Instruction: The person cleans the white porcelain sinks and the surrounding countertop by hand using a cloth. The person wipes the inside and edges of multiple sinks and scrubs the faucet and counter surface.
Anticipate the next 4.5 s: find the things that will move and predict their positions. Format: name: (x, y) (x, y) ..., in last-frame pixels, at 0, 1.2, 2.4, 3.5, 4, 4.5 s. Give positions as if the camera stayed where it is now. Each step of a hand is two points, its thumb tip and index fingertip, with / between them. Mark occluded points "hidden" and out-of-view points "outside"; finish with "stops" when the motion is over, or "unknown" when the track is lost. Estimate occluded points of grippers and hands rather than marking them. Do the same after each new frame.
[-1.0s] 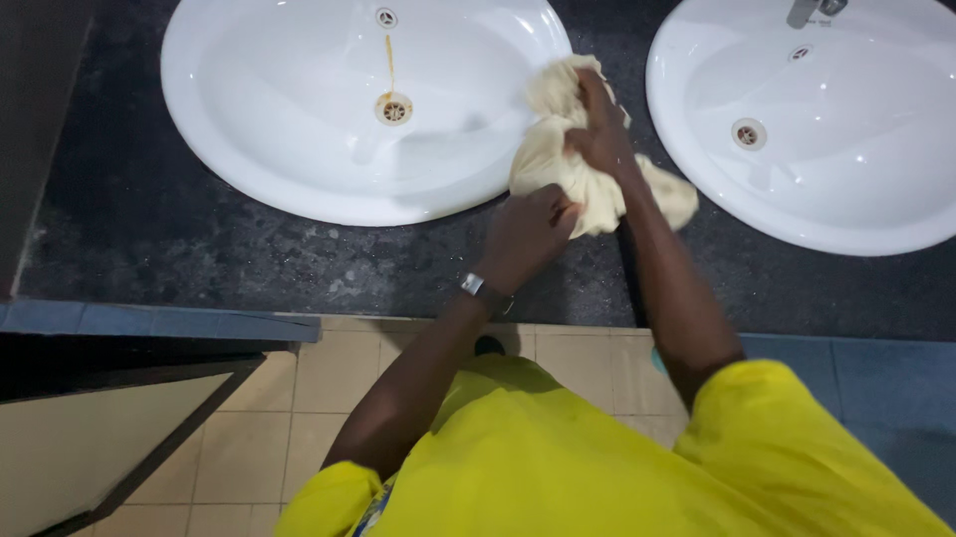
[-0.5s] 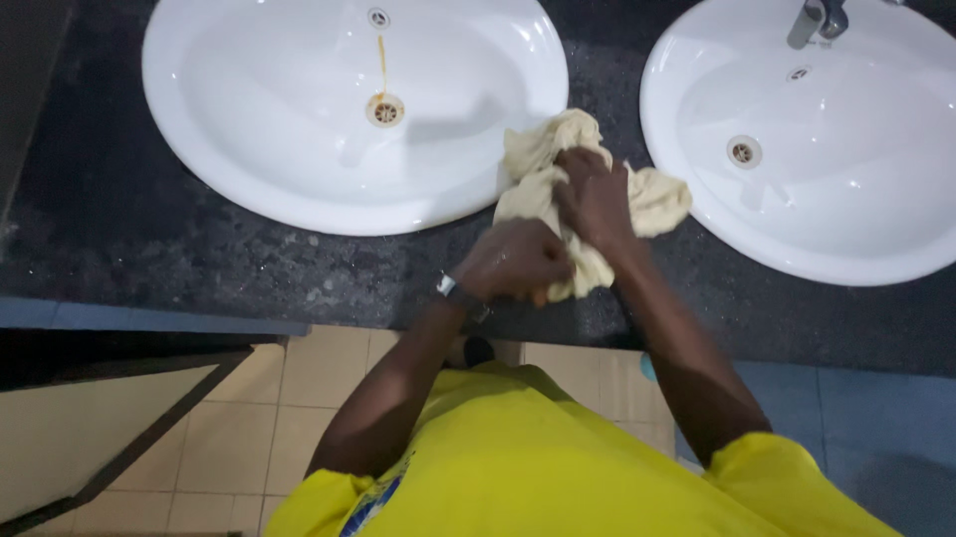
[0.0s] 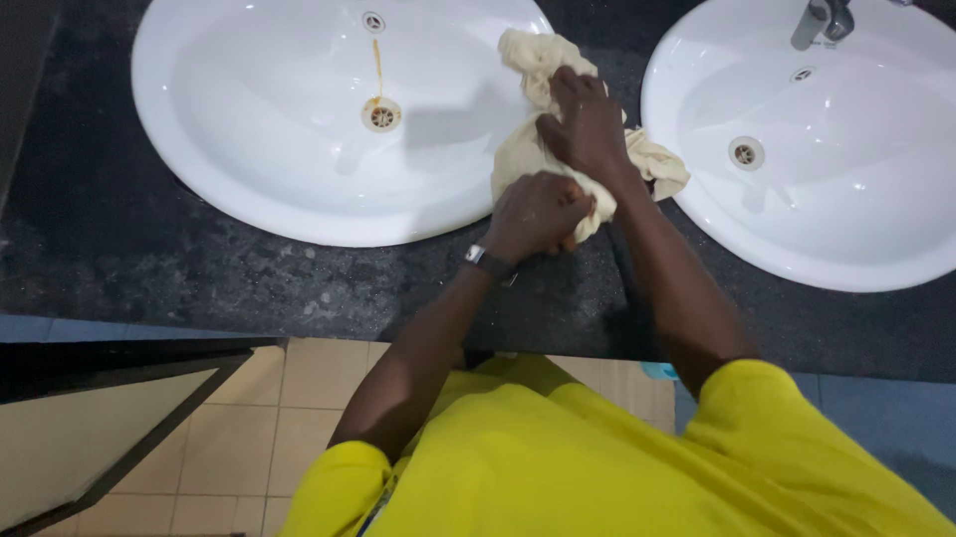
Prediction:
cream cleaning cloth: (565, 142) (580, 139) (532, 280) (332, 132) (344, 20) (346, 60)
left hand: (593, 198)/(580, 220) (602, 192)/(597, 214) (450, 319)/(442, 282) (303, 97)/(234, 77) (294, 18)/(316, 37) (346, 46)/(349, 37)
right hand: (544, 123)/(557, 81) (554, 104)/(557, 87) (483, 306)/(526, 246) outside unknown

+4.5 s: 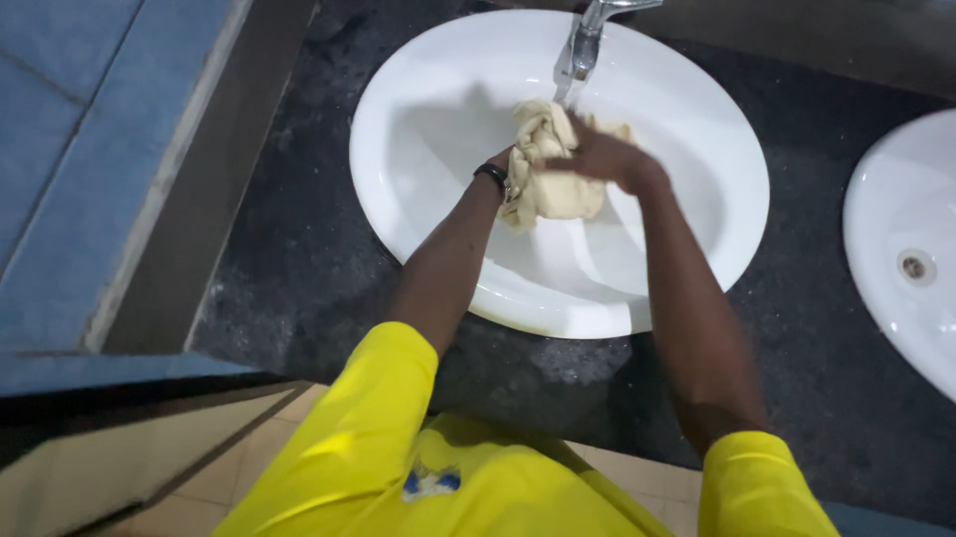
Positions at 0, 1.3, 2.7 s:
cream cleaning cloth: (556, 167) (536, 179) (479, 205)
left hand: (548, 151)/(545, 140) (527, 129)/(519, 139) (473, 154)/(466, 146)
right hand: (546, 151)/(566, 107) (531, 160)/(540, 143) (462, 228)/(454, 215)

